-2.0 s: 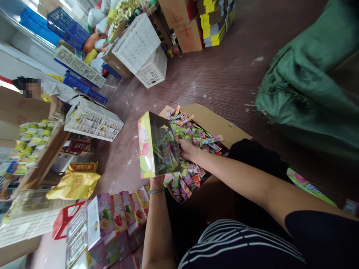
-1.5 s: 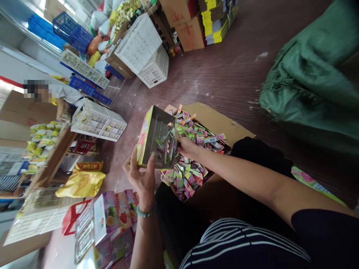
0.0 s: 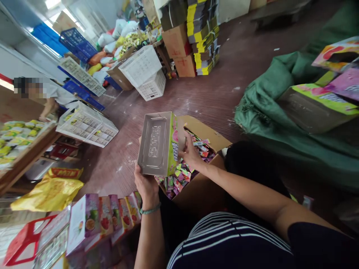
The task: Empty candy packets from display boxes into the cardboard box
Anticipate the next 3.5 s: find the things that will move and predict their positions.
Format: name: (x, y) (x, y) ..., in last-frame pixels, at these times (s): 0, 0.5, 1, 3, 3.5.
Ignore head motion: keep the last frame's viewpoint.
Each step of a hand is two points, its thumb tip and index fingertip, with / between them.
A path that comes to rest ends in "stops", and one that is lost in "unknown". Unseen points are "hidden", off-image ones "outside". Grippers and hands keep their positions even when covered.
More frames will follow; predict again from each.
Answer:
clear display box with green and pink label: (160, 143) (223, 129) (311, 109) stops
left hand: (140, 166)/(143, 161) (144, 174)/(146, 172) (170, 164)/(149, 156) (161, 147)/(154, 147) (158, 149)/(150, 149)

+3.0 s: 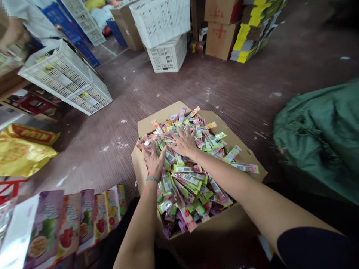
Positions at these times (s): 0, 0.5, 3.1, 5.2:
large cardboard box of candy packets: (192, 176) (192, 176) (192, 176) (190, 168)
left hand: (168, 148)/(157, 143) (163, 149)/(150, 144) (158, 138)/(135, 136) unknown
right hand: (168, 147)/(168, 133) (167, 146)/(167, 130) (179, 112)/(184, 105) (240, 185)/(242, 187)

